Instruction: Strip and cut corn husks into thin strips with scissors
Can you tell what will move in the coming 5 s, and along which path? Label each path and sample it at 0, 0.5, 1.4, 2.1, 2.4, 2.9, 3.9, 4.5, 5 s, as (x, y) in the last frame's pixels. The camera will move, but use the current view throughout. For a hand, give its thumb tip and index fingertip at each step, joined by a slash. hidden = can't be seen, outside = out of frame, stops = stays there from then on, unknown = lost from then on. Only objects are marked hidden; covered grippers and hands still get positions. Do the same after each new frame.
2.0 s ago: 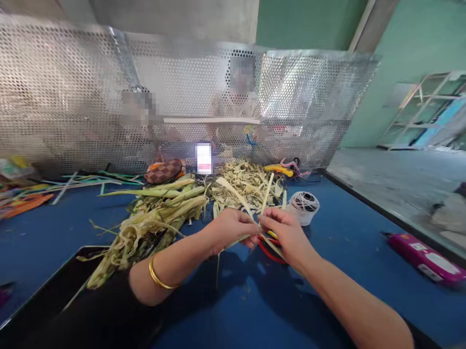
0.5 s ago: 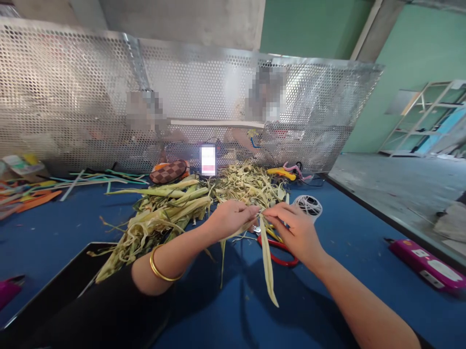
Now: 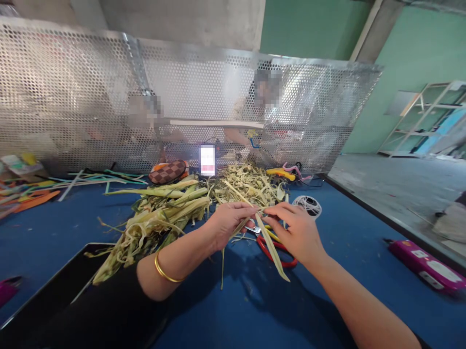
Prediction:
knotted pale corn husk strips: (258, 212) (258, 215) (261, 219) (255, 212) (254, 214) (254, 215) (258, 226) (246, 214) (249, 218)
left hand: (260, 210)/(257, 213) (259, 214)/(258, 216) (265, 220)/(266, 222) (257, 211)/(255, 215) (254, 213)/(257, 216) (255, 212)/(256, 216) (259, 225)/(261, 235) (246, 208)/(251, 207) (257, 217)/(258, 216)
right hand: (266, 217)/(262, 217) (263, 219)/(260, 222) (259, 221)/(256, 225) (260, 223)/(265, 237) (257, 228)/(266, 245) (257, 229)/(265, 245) (271, 221)/(270, 223) (256, 230)/(256, 236) (246, 241)/(240, 241)

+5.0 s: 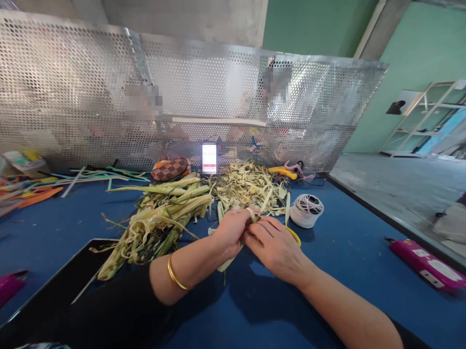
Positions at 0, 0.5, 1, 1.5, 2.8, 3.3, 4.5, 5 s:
knotted pale corn husk strips: (252, 215) (260, 216) (265, 217) (255, 211) (262, 217) (256, 217) (266, 217) (265, 216)
left hand: (260, 215)/(261, 214) (260, 211)/(262, 212) (265, 221)/(270, 217) (253, 208)/(251, 206) (265, 218)/(265, 222) (259, 212)/(256, 217) (262, 218)/(257, 217) (265, 216)/(257, 216)
right hand: (249, 238)/(243, 238) (266, 214)/(268, 220) (268, 212)/(273, 220) (264, 219)/(259, 212) (267, 216)/(267, 216) (260, 227)/(258, 231) (275, 206)/(275, 217) (271, 213)/(274, 225)

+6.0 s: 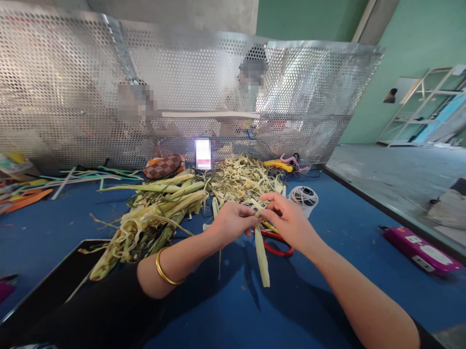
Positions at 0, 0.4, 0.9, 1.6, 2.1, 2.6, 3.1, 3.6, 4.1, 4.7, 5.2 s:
knotted pale corn husk strips: (258, 216) (264, 226) (264, 234) (265, 234) (265, 232) (260, 223) (251, 212) (247, 206) (248, 200) (252, 209) (259, 215)
left hand: (262, 220)/(260, 226) (266, 236)/(264, 241) (270, 252)/(262, 257) (275, 244)/(270, 253) (276, 246)/(273, 254) (267, 227)/(264, 233) (264, 213)/(254, 221) (250, 205)/(254, 207) (250, 197)/(252, 205) (254, 204)/(251, 211) (267, 216)/(261, 226)
right hand: (261, 210)/(258, 205) (262, 212)/(268, 220) (263, 204)/(270, 210) (261, 203)/(265, 211) (262, 203)/(260, 210) (269, 202)/(266, 204) (249, 229)/(245, 229) (243, 245)/(240, 244) (262, 208)/(262, 201) (256, 217)/(265, 231) (259, 207)/(263, 217)

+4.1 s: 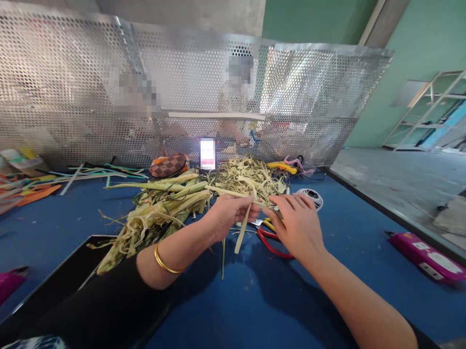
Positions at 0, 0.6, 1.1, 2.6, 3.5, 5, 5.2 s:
knotted pale corn husk strips: (253, 201) (256, 209) (263, 216) (261, 222) (258, 210) (260, 209) (263, 212)
left hand: (255, 198)/(257, 206) (259, 205)/(256, 211) (271, 217)/(266, 227) (276, 220)/(271, 237) (267, 211)/(264, 209) (259, 205)/(260, 212) (265, 211)/(263, 221)
right hand: (267, 209)/(267, 202) (261, 218)/(269, 232) (264, 208)/(268, 218) (265, 209)/(261, 213) (260, 231)/(252, 230) (263, 212)/(267, 231) (267, 205)/(269, 216)

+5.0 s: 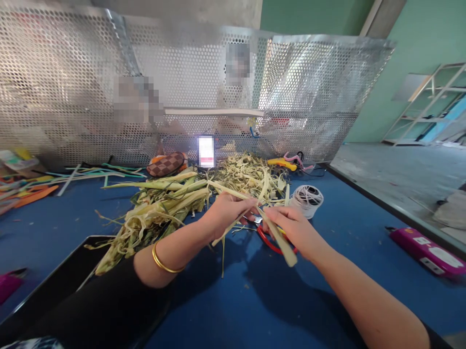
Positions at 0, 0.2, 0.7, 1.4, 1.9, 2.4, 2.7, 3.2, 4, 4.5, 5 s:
knotted pale corn husk strips: (259, 207) (262, 210) (261, 210) (235, 215) (223, 211) (240, 205) (240, 212) (229, 220) (233, 228) (230, 225) (220, 224)
left hand: (258, 203)/(260, 209) (264, 209)/(263, 218) (263, 212)/(262, 218) (236, 215)/(238, 220) (223, 215)/(226, 213) (216, 211)/(226, 205) (223, 214)/(236, 218) (234, 220)/(236, 223) (235, 222)/(237, 229) (234, 223)/(237, 231) (223, 215)/(229, 223)
right hand: (262, 209)/(266, 229) (267, 202)/(269, 213) (266, 200)/(263, 211) (247, 213)/(244, 219) (234, 221)/(233, 221) (249, 206)/(247, 212) (245, 210)/(248, 220) (241, 213)/(238, 218) (229, 232)/(240, 238) (232, 226)/(232, 224) (235, 230)/(244, 237)

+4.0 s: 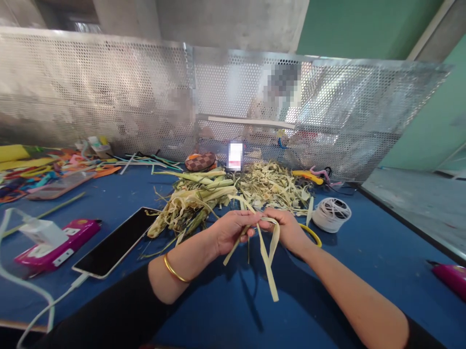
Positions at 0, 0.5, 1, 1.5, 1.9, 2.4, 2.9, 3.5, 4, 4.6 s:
knotted pale corn husk strips: (259, 219) (257, 217) (247, 214) (252, 222) (265, 239) (248, 224) (242, 217) (249, 221) (253, 220) (259, 218)
left hand: (261, 215)/(263, 221) (260, 215)/(263, 222) (251, 208)/(255, 215) (259, 217)/(260, 226) (275, 240)/(274, 252) unknown
right hand: (257, 221)/(264, 230) (258, 218)/(257, 217) (262, 220)/(269, 230) (261, 222)/(267, 235) (261, 218)/(265, 226) (256, 237)/(253, 244) (251, 239)/(251, 242) (251, 237)/(247, 242) (260, 218)/(259, 222) (260, 221)/(263, 226)

